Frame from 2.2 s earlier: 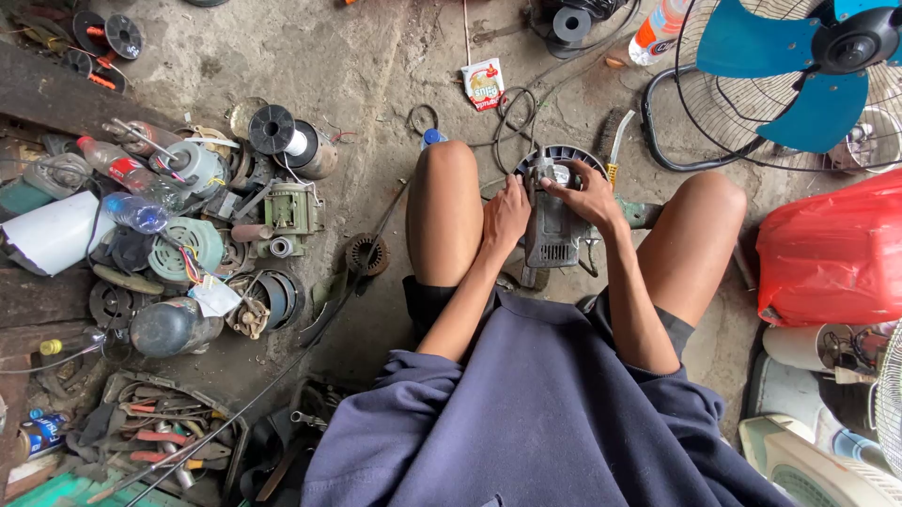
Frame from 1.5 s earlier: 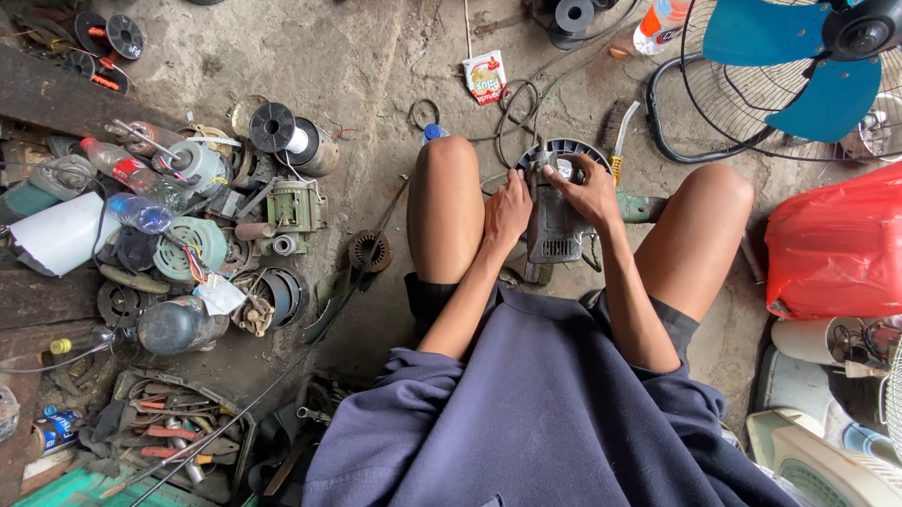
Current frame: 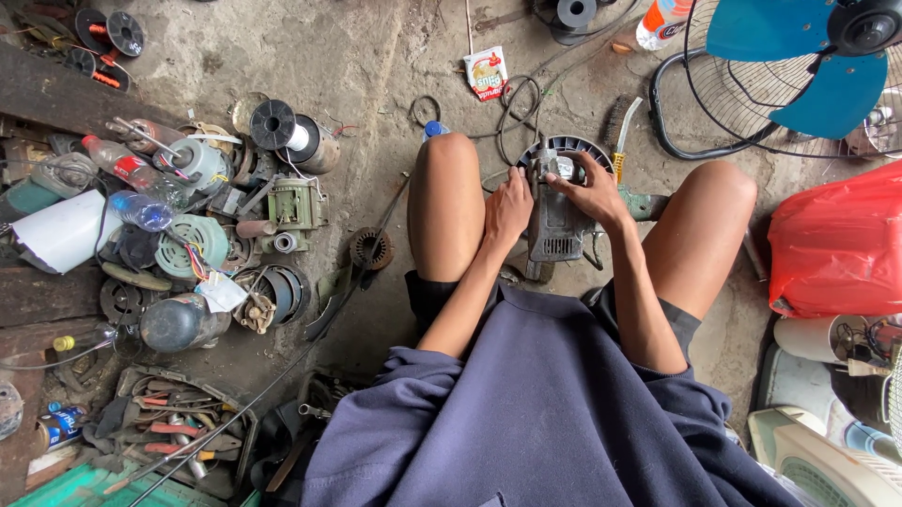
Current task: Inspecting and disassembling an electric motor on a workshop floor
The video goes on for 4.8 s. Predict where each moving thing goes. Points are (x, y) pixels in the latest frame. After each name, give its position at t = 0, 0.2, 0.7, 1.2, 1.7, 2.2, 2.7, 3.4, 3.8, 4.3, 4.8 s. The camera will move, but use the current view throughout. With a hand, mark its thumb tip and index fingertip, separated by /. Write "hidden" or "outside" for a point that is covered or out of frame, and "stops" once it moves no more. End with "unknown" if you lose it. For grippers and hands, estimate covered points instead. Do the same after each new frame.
small piece of gray sandpaper: (550, 173) (550, 172) (550, 174) (550, 173) (549, 163) (553, 163) (556, 161) (556, 156) (554, 163) (551, 160) (548, 169)
right hand: (546, 180)/(559, 156) (545, 178)/(559, 156) (547, 178)/(559, 155) (547, 178)/(561, 155) (544, 168)/(562, 156) (549, 165)/(566, 153) (551, 162)/(567, 151) (553, 159)/(566, 155) (549, 164)/(560, 152) (548, 164)/(569, 152) (543, 172)/(564, 156)

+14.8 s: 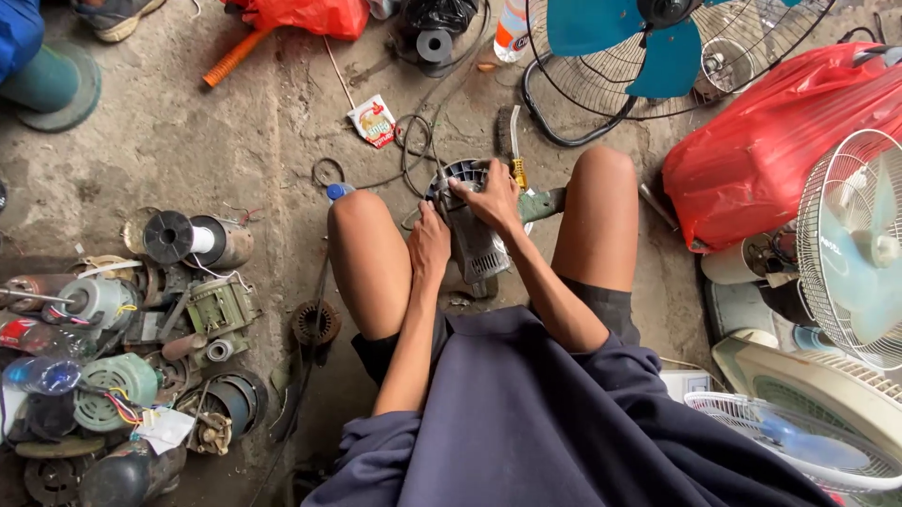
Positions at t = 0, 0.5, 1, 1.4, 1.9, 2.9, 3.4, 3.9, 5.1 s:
small piece of gray sandpaper: (452, 180) (457, 193) (450, 175) (456, 191) (457, 181) (461, 192) (458, 177) (464, 192) (531, 200)
left hand: (432, 207)/(425, 206) (430, 202)/(424, 202) (430, 202)/(425, 202) (430, 203)/(424, 205) (432, 206)/(426, 206) (426, 210)/(420, 204) (428, 212)/(423, 208) (432, 218)/(428, 210) (479, 253)/(475, 252)
right hand: (451, 183)/(478, 166) (453, 195)/(476, 172) (448, 180)/(479, 164) (452, 192)/(482, 171) (455, 181)/(481, 163) (457, 194)/(480, 165) (455, 180)/(480, 155) (458, 194)/(471, 180) (524, 204)/(532, 194)

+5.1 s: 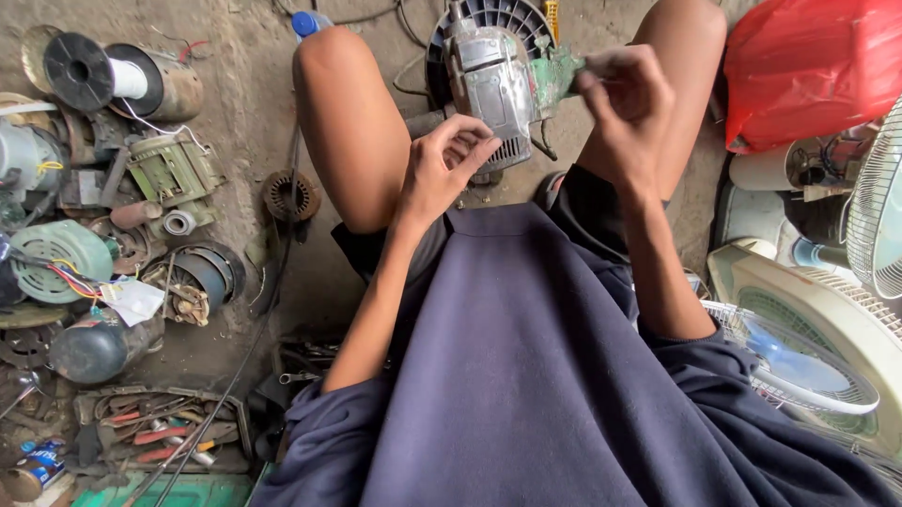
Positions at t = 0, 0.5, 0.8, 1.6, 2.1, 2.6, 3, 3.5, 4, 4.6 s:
small piece of gray sandpaper: (582, 75) (608, 73) (581, 73) (594, 80) (610, 149) (584, 164) (583, 166) (561, 135) (545, 152) (524, 84)
left hand: (495, 144)/(489, 140) (478, 151)/(470, 149) (482, 112)/(520, 92) (526, 49)/(529, 55) (590, 179)/(589, 155) (551, 213)/(556, 200) (548, 217)/(549, 199) (540, 172)/(542, 149) (502, 126)/(540, 126) (460, 86)/(431, 66)
right hand: (571, 79)/(587, 64) (608, 73)/(620, 59) (582, 73)/(593, 59) (590, 85)/(629, 36) (626, 141)/(684, 141) (623, 173)/(636, 112) (618, 175)/(633, 130) (566, 134)/(570, 126) (564, 126)/(537, 151) (516, 80)/(537, 89)

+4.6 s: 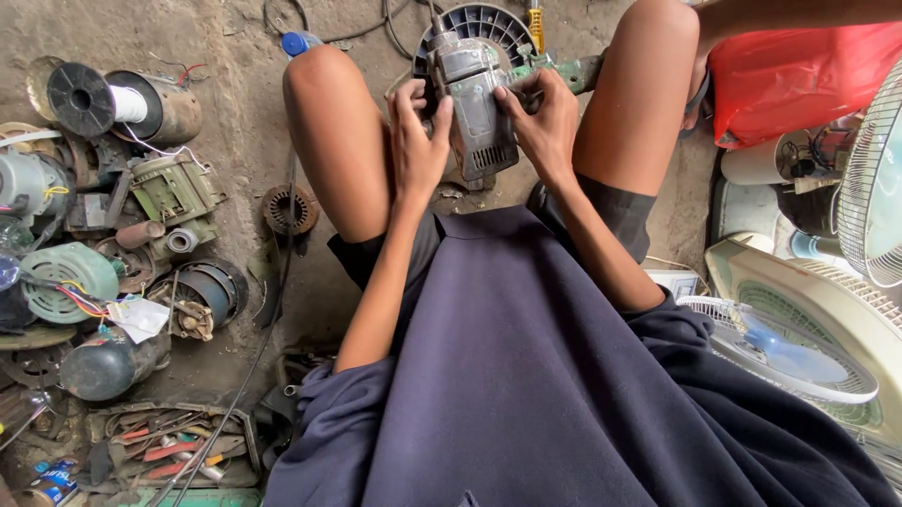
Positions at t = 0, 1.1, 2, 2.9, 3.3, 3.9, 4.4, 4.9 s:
small piece of gray sandpaper: (505, 93) (515, 105) (509, 118) (514, 105) (523, 102) (524, 110) (524, 108) (521, 96)
left hand: (445, 96)/(419, 81) (433, 63)/(422, 63) (444, 63)/(443, 95) (439, 80)/(429, 68) (441, 79)/(431, 74) (441, 73)/(434, 76) (446, 79)/(435, 75) (447, 73)/(440, 92)
right hand: (497, 89)/(517, 96) (486, 142)/(502, 92) (469, 166)/(499, 100) (476, 149)/(501, 102) (487, 145)/(506, 112) (493, 143)/(510, 115) (495, 146)/(512, 117) (493, 142)/(511, 109)

